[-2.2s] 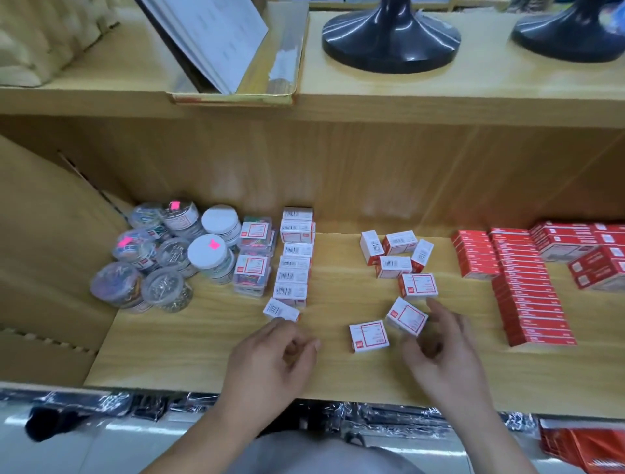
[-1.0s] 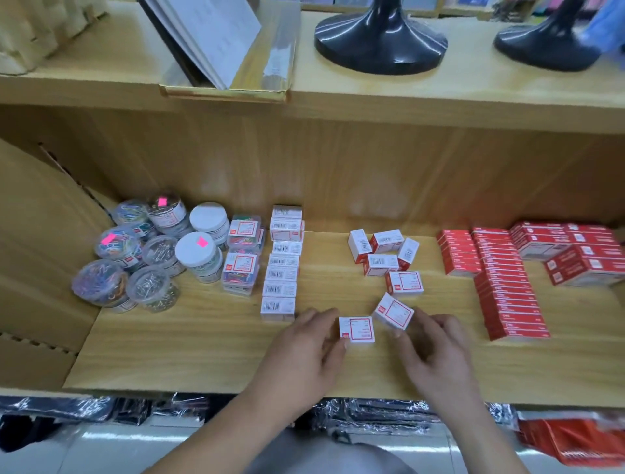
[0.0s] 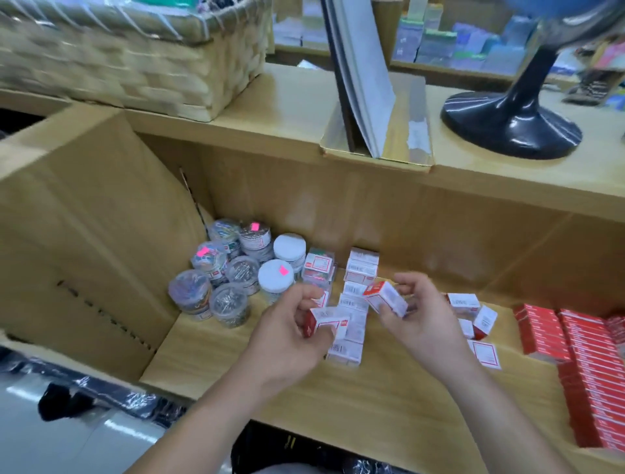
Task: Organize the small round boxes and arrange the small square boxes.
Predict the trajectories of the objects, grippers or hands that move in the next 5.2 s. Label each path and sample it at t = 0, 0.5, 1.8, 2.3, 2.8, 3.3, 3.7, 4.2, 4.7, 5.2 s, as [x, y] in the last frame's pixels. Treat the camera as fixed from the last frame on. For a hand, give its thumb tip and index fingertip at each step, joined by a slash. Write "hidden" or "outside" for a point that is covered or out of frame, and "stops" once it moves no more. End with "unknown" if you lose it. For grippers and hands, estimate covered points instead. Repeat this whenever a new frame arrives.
small red and white box: [329, 322] [343, 305] [358, 292] stops
small red and white box: [386, 297] [355, 278] stops
small red and white box: [484, 354] [484, 354] [476, 350] [477, 361] [409, 328] [353, 306] stops
small red and white box: [466, 328] [466, 328] [457, 324] [440, 342] [363, 340] [325, 333] [353, 325] stops
small red and white box: [434, 302] [434, 302] [434, 302] [434, 302] [434, 302] [434, 302] [434, 302] [434, 302] [437, 303] [399, 396]
small red and white box: [483, 322] [483, 322] [483, 322] [483, 322] [483, 322] [483, 322] [483, 322] [483, 322] [489, 335] [445, 377]
left hand: [335, 328]/[328, 299] [339, 311]/[345, 291] [439, 327]/[446, 304] [436, 345]/[433, 334] [358, 352]/[352, 334] [313, 343]/[323, 318] [343, 334]/[337, 308] [343, 339]/[335, 314] [445, 339]/[443, 321] [397, 404]/[397, 384]
right hand: [377, 305]/[390, 279] [361, 291]/[373, 273] [471, 357]/[490, 348] [464, 368]/[486, 355] [401, 336]/[417, 312] [349, 321]/[357, 296] [373, 354]/[365, 321] [389, 350]/[384, 314] [470, 330]/[475, 320] [439, 382]/[449, 356]

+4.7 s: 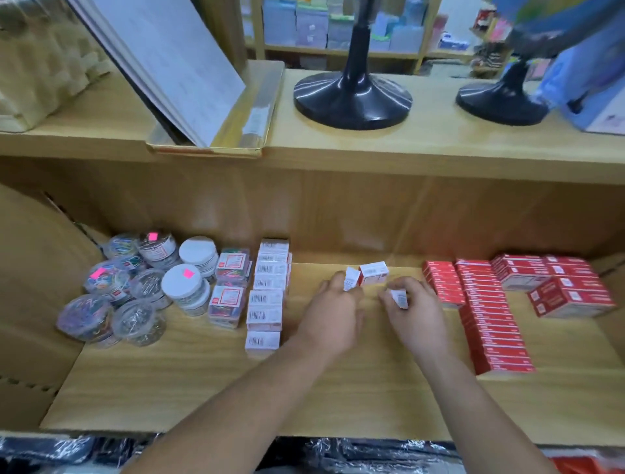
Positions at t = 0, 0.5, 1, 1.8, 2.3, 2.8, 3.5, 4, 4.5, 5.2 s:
small red and white box: [351, 279] [313, 375] [268, 392] [257, 340] [262, 334] stops
small red and white box: [398, 298] [360, 346] [331, 358] [325, 348] [287, 376] [263, 367] [261, 363] [261, 362] [261, 362] hidden
small red and white box: [373, 273] [373, 273] [373, 273] [373, 273] [373, 273] [373, 273] [373, 273] [370, 275] [363, 301] [262, 376]
left hand: [360, 311]/[358, 294] [314, 383]/[309, 364] [257, 393]/[260, 374] [249, 355]/[246, 326] [234, 374]/[232, 358] [248, 379]/[254, 373] [247, 373]/[252, 357] [244, 375]/[247, 378] [296, 391]/[300, 396] [238, 397]/[238, 373]
right hand: [381, 298]/[384, 287] [355, 352]/[360, 326] [334, 374]/[330, 356] [330, 363]/[328, 335] [280, 385]/[273, 357] [275, 379]/[279, 381] [269, 376]/[274, 362] [361, 295]/[361, 280] [364, 312]/[364, 304] [245, 399]/[254, 365]

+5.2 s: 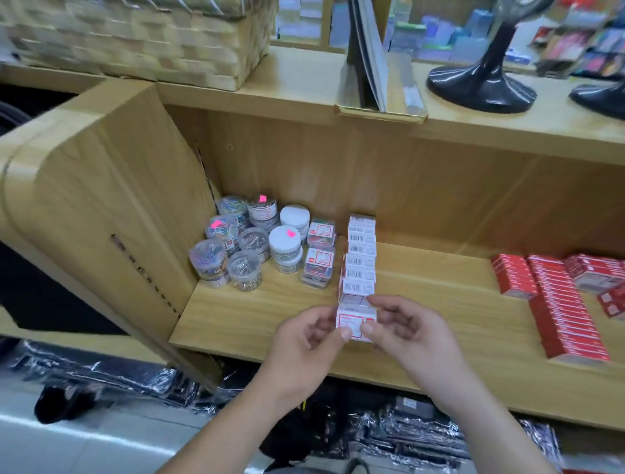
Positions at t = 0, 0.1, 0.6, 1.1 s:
small red and white box: [355, 324] [354, 318] [357, 308] [355, 304]
left hand: [350, 329]/[348, 311] [347, 330]/[350, 312] [345, 318]/[350, 307] [344, 317]/[350, 301]
right hand: [363, 328]/[365, 305] [359, 331]/[364, 310] [362, 322]/[355, 320] [356, 319]/[356, 307]

